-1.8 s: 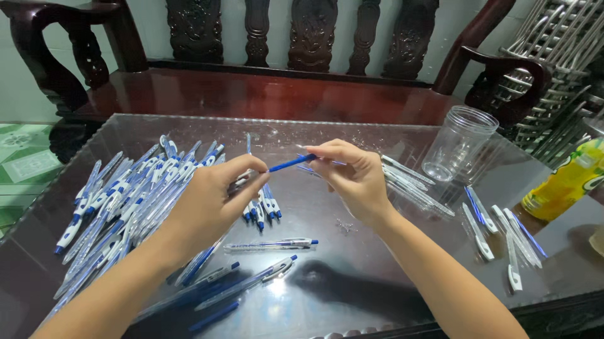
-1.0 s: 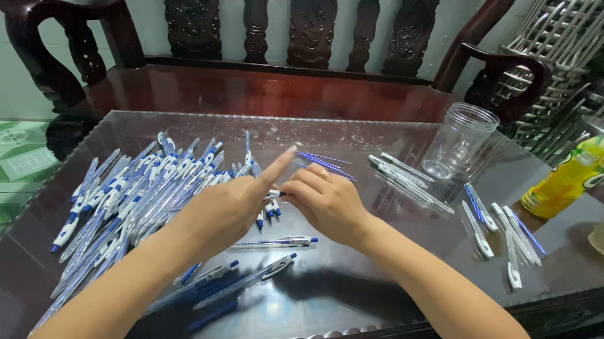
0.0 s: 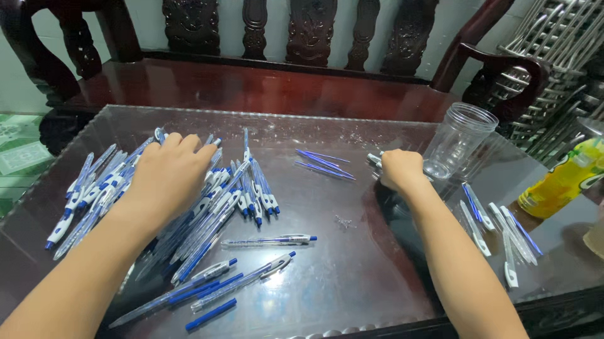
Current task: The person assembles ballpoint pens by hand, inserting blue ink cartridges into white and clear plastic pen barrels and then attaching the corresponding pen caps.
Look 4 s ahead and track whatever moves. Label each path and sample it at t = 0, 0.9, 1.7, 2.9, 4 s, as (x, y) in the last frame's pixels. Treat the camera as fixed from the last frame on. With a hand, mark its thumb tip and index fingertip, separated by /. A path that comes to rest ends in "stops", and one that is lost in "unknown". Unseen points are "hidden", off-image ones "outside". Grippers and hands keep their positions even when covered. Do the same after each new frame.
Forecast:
clear pen barrel with white grip: (377, 162) (249, 167) (263, 186) (277, 198) (268, 196)
left hand: (197, 170)/(206, 157) (259, 167)/(238, 198) (272, 190)/(247, 206) (282, 208)/(283, 190) (275, 200)/(280, 203)
right hand: (389, 173)/(391, 168) (352, 232)/(348, 220) (336, 207)/(333, 202) (292, 194)/(287, 188) (348, 179)/(345, 169)

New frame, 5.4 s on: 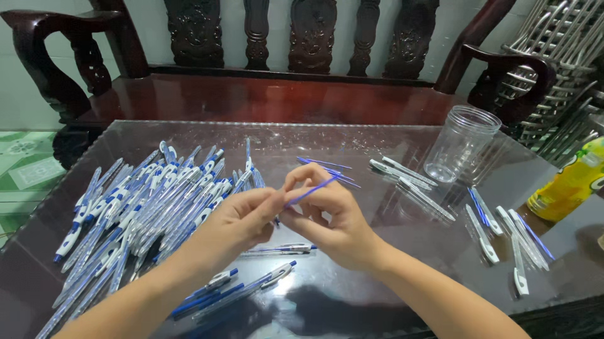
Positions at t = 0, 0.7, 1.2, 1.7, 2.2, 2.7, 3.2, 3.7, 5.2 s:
clear pen barrel with white grip: (275, 213) (178, 148) (148, 134) (198, 164) (240, 191) (249, 194) (245, 194) (224, 183) hidden
thin blue ink cartridge: (312, 190) (176, 89) (151, 73) (216, 109) (283, 175) (293, 177) (290, 177) (270, 172) hidden
blue plastic pen tube: hidden hidden hidden (197, 225) (324, 166) (332, 161) (333, 161) (299, 171) hidden
left hand: (280, 197)/(302, 212) (176, 116)/(182, 126) (145, 99)/(158, 110) (204, 130)/(211, 137) (264, 188)/(270, 184) (265, 194)/(272, 189) (265, 193)/(271, 186) (243, 179)/(252, 178) (173, 193)/(206, 175)
right hand: (283, 212)/(276, 213) (179, 276)/(174, 281) (152, 282)/(145, 281) (199, 239)/(186, 230) (332, 158)/(327, 157) (344, 155)/(340, 151) (343, 157)/(345, 152) (317, 178)/(305, 164) (276, 235)/(277, 221)

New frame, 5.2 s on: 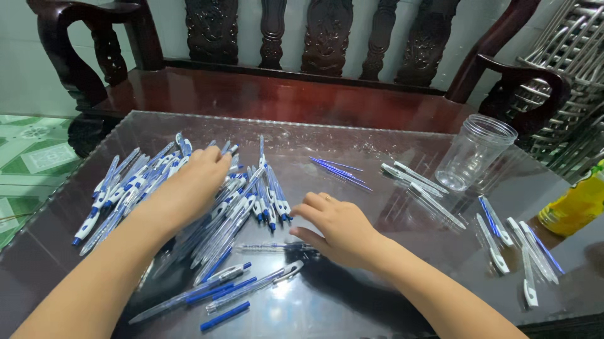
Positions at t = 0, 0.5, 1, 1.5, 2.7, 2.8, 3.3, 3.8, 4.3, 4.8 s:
clear pen barrel with white grip: hidden hidden hidden hidden (419, 187) (420, 186) (288, 190) (288, 206) (295, 209) (298, 205)
blue plastic pen tube: hidden hidden hidden (143, 260) (223, 279) (233, 282) stops
left hand: (193, 185)/(225, 169) (142, 244)/(135, 253) (167, 250)/(154, 263) (126, 285)/(116, 276) (288, 232)/(264, 234) (289, 219)/(261, 216) (300, 200)/(308, 217) (288, 215)/(267, 218) (291, 220)/(286, 209) (296, 217)/(289, 211)
right hand: (293, 231)/(293, 219) (294, 235)/(296, 224) (295, 238)/(296, 228) (301, 228)/(303, 217) (435, 200)/(436, 193) (433, 198)/(441, 193) (317, 236)/(308, 233) (348, 218)/(352, 220) (320, 205)/(319, 208) (319, 202)/(317, 203)

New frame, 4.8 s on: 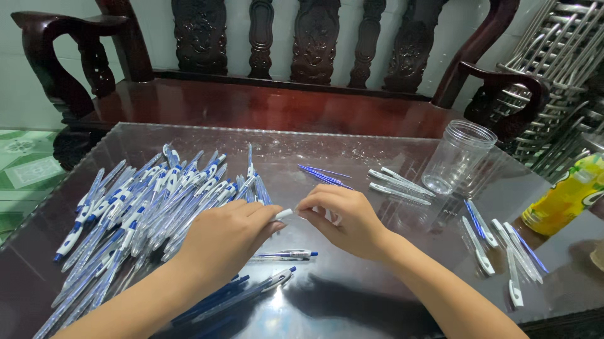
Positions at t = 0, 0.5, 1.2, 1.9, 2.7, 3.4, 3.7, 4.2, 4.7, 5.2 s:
clear pen barrel with white grip: (281, 215) (270, 198) (268, 196) (268, 201) (263, 197) (229, 195) (227, 195) hidden hidden hidden
thin blue ink cartridge: hidden hidden (319, 178) (322, 182) (306, 166) (262, 179) (260, 177) (262, 182) (271, 192) (278, 192)
blue plastic pen tube: (223, 291) (223, 291) (223, 291) (223, 291) (223, 291) (223, 291) (232, 280) (243, 267) (307, 177) (304, 182)
left hand: (279, 226)/(273, 220) (271, 210)/(262, 217) (266, 209)/(270, 186) (266, 211)/(271, 194) (258, 210)/(266, 194) (245, 195)/(257, 178) (250, 189)/(256, 186) (253, 194)/(252, 200) (256, 203)/(265, 201) (258, 204)/(268, 201)
right hand: (301, 211)/(300, 212) (291, 191)/(277, 178) (343, 179)/(336, 181) (356, 184)/(341, 179) (300, 174)/(300, 171) (251, 244)/(252, 200) (239, 287)/(235, 273) (279, 258)/(248, 256) (292, 189)/(293, 180) (290, 192)/(285, 185)

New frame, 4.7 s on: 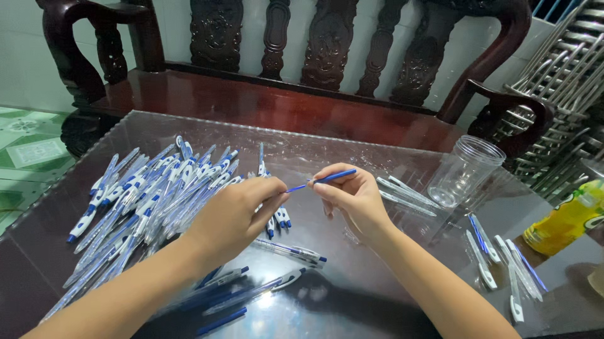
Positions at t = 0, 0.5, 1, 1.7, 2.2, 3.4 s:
clear pen barrel with white grip: hidden hidden hidden (268, 197) (288, 202) hidden
blue plastic pen tube: (334, 176) (330, 181) (305, 188) (297, 190) hidden hidden
left hand: (282, 198)/(289, 197) (283, 199)/(291, 197) (284, 200)/(292, 197) (278, 199)/(286, 182) (285, 219)/(309, 182) (225, 194)/(254, 161)
right hand: (315, 188)/(315, 179) (312, 190)/(307, 183) (323, 176)/(307, 168) (318, 184)/(311, 181) (310, 202)/(298, 202) (383, 180)/(376, 173)

